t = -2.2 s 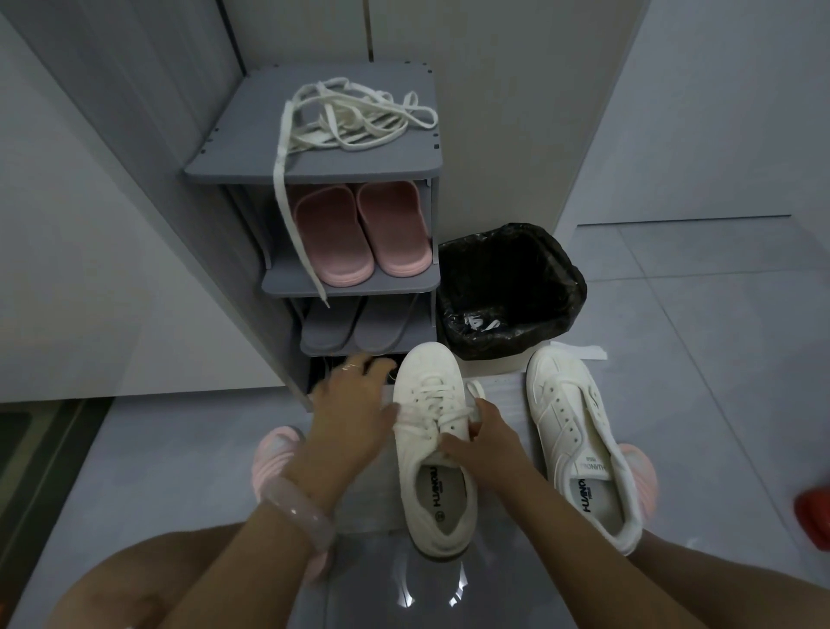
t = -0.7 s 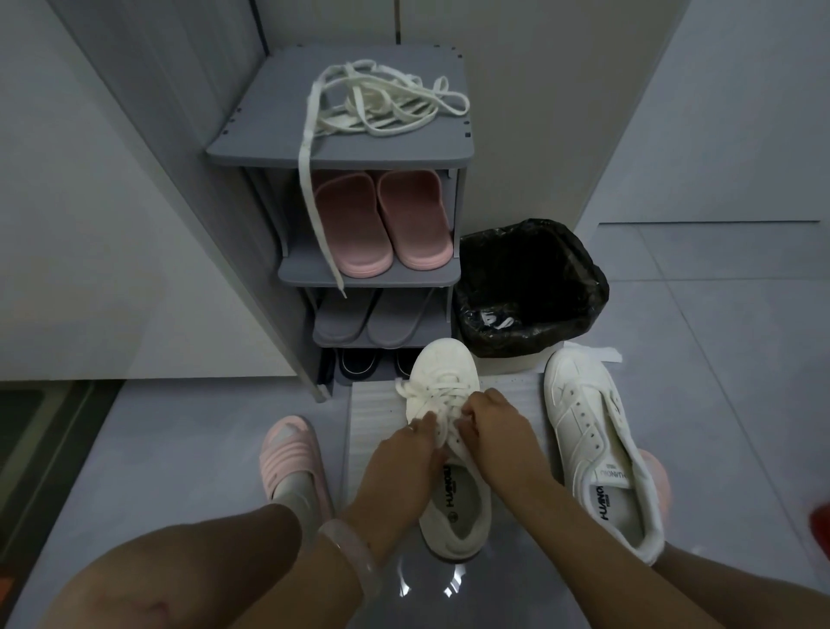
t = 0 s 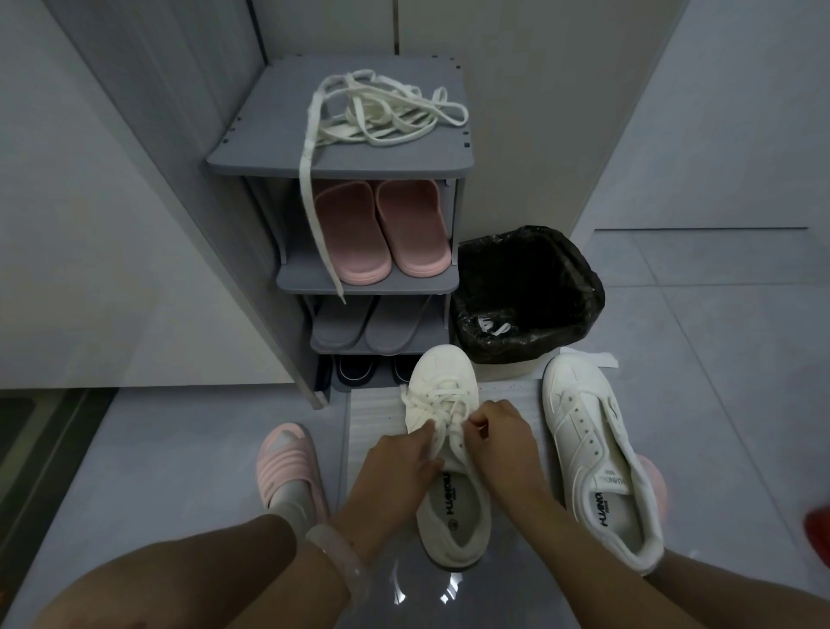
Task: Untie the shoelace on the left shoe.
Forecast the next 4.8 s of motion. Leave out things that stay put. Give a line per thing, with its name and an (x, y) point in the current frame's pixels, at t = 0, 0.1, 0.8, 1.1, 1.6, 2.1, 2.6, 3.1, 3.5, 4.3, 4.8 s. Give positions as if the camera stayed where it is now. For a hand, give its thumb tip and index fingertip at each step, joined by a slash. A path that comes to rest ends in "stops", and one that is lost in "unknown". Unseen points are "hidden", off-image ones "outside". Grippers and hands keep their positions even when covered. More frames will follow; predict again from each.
white shoelace: (449, 411) (447, 411) (457, 404) (455, 404) (459, 403) (471, 396) (489, 364) (465, 404) (469, 415) (462, 418) (460, 418)
left hand: (448, 441)/(441, 405) (447, 443)/(442, 409) (454, 458)/(442, 407) (454, 454)/(441, 404) (454, 455)/(442, 404) (454, 454)/(441, 405) (455, 449)/(444, 406) (449, 414)/(447, 403) (452, 420)/(451, 423) (435, 393)/(436, 392) (438, 385)/(432, 391)
right hand: (468, 415)/(472, 424) (463, 413)/(465, 421) (486, 390)/(482, 393) (469, 415)/(467, 414) (480, 387)/(477, 395) (476, 393)/(477, 401) (571, 292)/(568, 306) (456, 490)/(466, 411) (431, 555)/(427, 498) (439, 545)/(417, 465) (430, 548)/(425, 493)

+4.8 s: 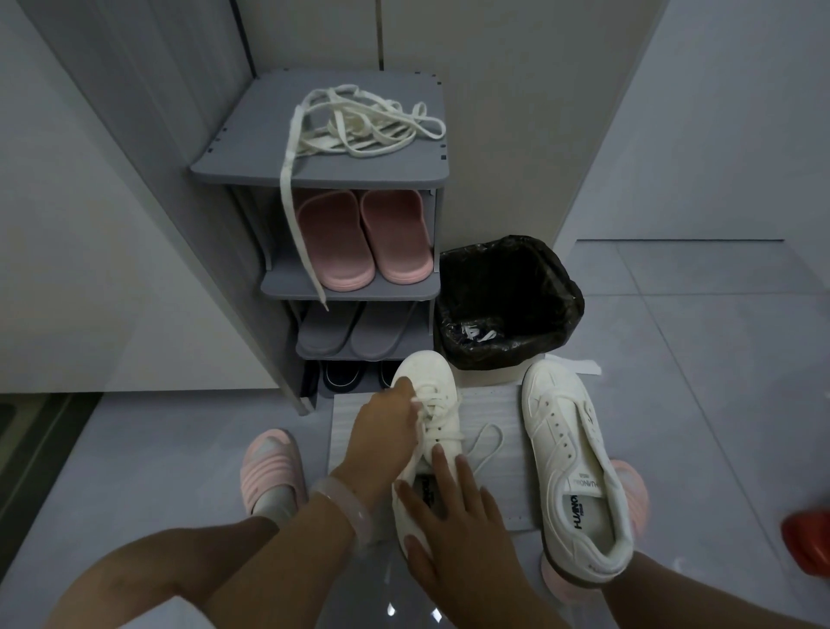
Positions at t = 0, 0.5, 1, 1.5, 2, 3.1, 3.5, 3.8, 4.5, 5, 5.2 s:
white shoelace: (438, 421) (439, 423) (440, 425) (430, 410) (430, 417) (405, 400) (410, 401) (411, 404) (409, 400) (418, 407) (421, 408)
left hand: (416, 390)/(411, 396) (413, 384)/(411, 386) (418, 397)/(418, 401) (418, 411)/(416, 422) (414, 418)/(416, 419) (422, 498)/(431, 467) (420, 514)/(435, 463) (412, 519)/(422, 441) (420, 514)/(433, 445) (425, 528)/(433, 463) (426, 525)/(432, 459)
right hand: (405, 550)/(403, 496) (404, 550)/(403, 495) (406, 547)/(403, 489) (406, 545)/(403, 489) (403, 553)/(402, 502) (427, 406)/(425, 402) (438, 408)/(436, 421) (430, 416)/(446, 441) (442, 389)/(430, 376) (446, 393)/(449, 376) (444, 402)/(457, 393)

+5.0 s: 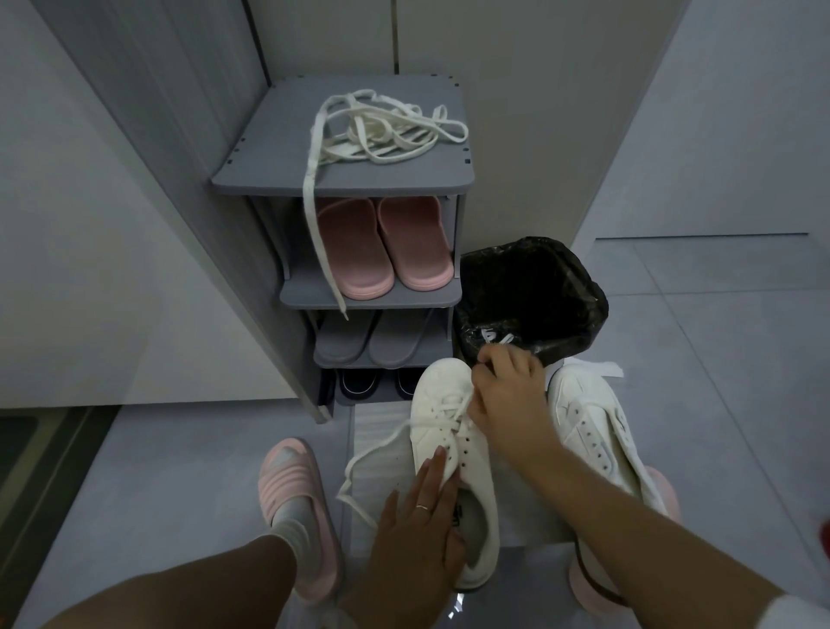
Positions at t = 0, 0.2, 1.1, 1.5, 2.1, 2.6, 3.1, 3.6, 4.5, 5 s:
white shoelace: (444, 416) (446, 418) (445, 421) (449, 421) (464, 416) (482, 403) (476, 413) (485, 416) (474, 414) (469, 417)
left hand: (456, 543)/(461, 475) (456, 541)/(460, 471) (459, 540)/(461, 456) (459, 541)/(455, 450) (457, 538)/(461, 462) (459, 530)/(462, 454) (441, 418)/(442, 415) (449, 419)/(453, 438) (444, 409)/(432, 421) (416, 380)/(403, 383)
right hand: (472, 402)/(474, 384) (470, 411)/(482, 402) (476, 386)/(470, 394) (475, 420)/(482, 414) (499, 410)/(497, 397) (549, 356)/(542, 349) (435, 576)/(422, 526) (440, 587)/(422, 539) (439, 594)/(419, 543) (440, 596)/(418, 546)

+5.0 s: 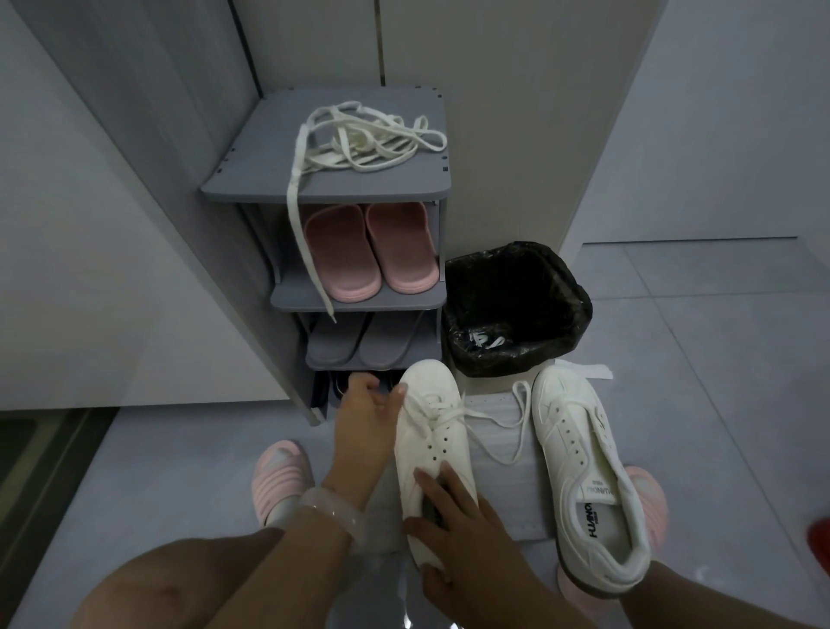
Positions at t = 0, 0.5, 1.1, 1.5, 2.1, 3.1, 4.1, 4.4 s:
white shoelace: (450, 415) (444, 413) (441, 414) (432, 410) (441, 411) stops
left hand: (399, 380)/(387, 383) (416, 388)/(403, 394) (426, 418)/(417, 427) (360, 318)/(360, 325) (438, 481)/(402, 418) (422, 481)/(397, 425) (425, 479)/(400, 424) (424, 483)/(404, 426)
right hand: (419, 588)/(399, 540) (419, 589)/(401, 538) (419, 583)/(400, 536) (419, 589)/(403, 540) (453, 405)/(453, 405) (453, 418)/(458, 422) (466, 385)/(465, 389) (456, 406)/(453, 408)

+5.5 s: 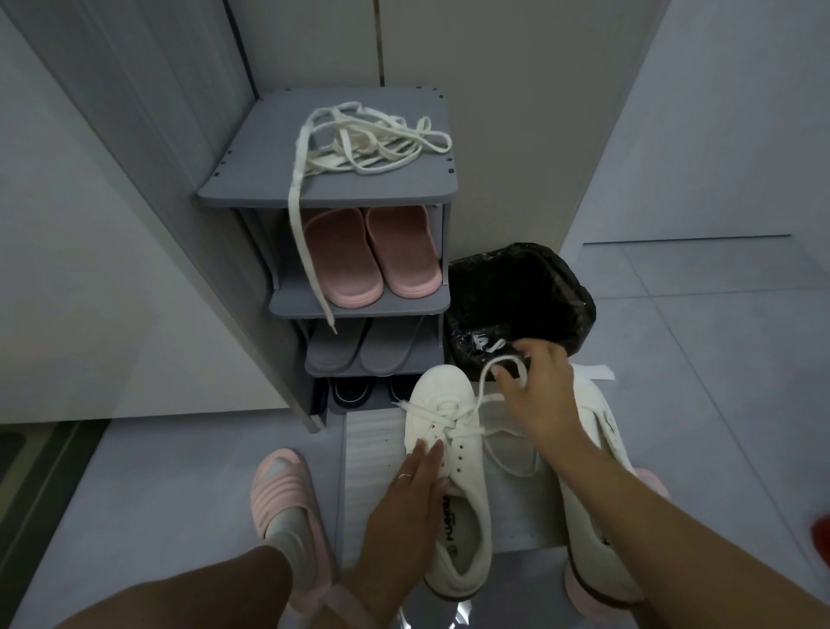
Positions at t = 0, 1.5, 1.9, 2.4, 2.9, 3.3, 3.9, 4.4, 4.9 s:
white shoelace: (480, 409) (511, 394) (475, 423) (484, 427) (488, 435) (486, 434) (472, 425) (474, 429) (464, 424)
left hand: (448, 475)/(437, 429) (445, 474)/(447, 439) (440, 420)/(434, 412) (446, 399)/(452, 421) (455, 426)/(453, 434) (456, 383)/(459, 374) (415, 388)/(409, 386) (432, 404)/(424, 409) (397, 344)/(407, 353)
right hand: (495, 373)/(511, 363) (629, 267)/(621, 275) (467, 489)/(457, 434) (419, 578)/(419, 508) (418, 587)/(418, 518) (421, 567)/(413, 476) (414, 593)/(417, 525) (414, 584)/(419, 517) (418, 570)/(418, 495)

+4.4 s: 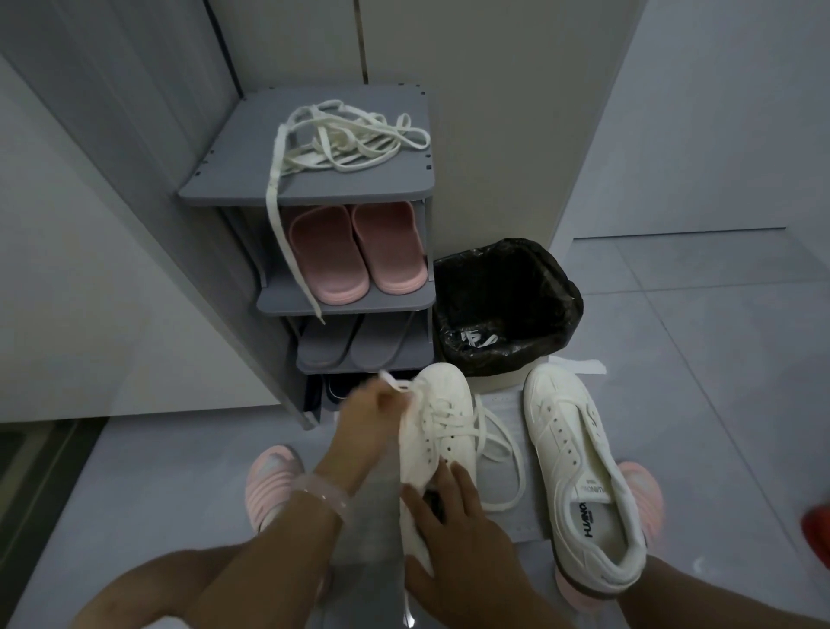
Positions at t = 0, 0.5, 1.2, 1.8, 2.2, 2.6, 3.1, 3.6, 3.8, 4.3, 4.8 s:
white shoelace: (456, 423) (444, 418) (434, 413) (440, 411) (431, 413) (441, 404) (457, 408) (448, 415) (457, 409) (481, 393) (456, 419)
left hand: (415, 399)/(408, 404) (379, 341)/(388, 349) (372, 349)/(370, 362) (471, 526)/(476, 504) stops
right hand: (395, 574)/(402, 510) (398, 561)/(402, 489) (404, 558)/(403, 497) (458, 392)/(460, 387) (456, 412)/(446, 393) (449, 353)/(454, 339) (487, 335)/(481, 343) (475, 412)/(479, 414) (500, 352)/(487, 359) (529, 323)/(513, 314) (478, 438)/(474, 415)

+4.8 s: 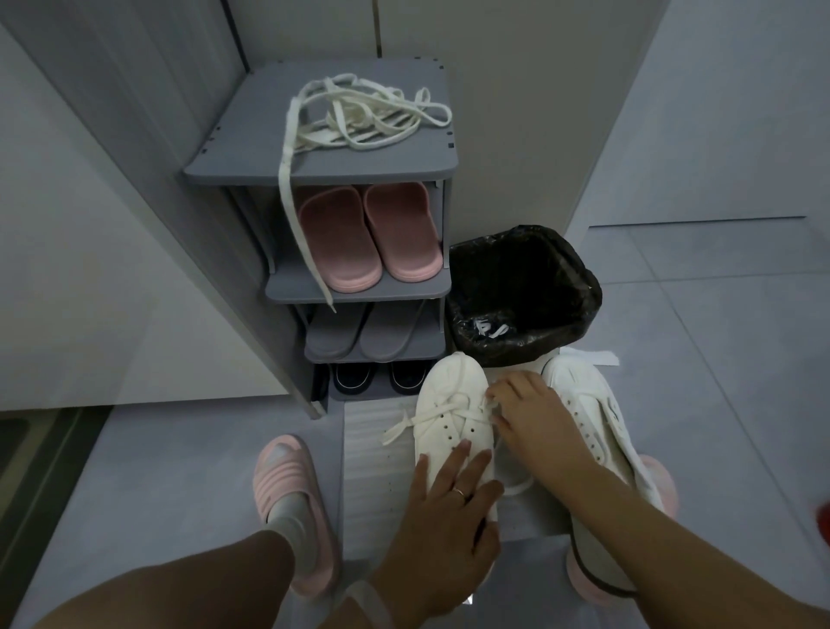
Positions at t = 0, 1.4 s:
white shoelace: (472, 411) (495, 406)
right hand: (495, 431)/(492, 406) (511, 371)/(507, 384)

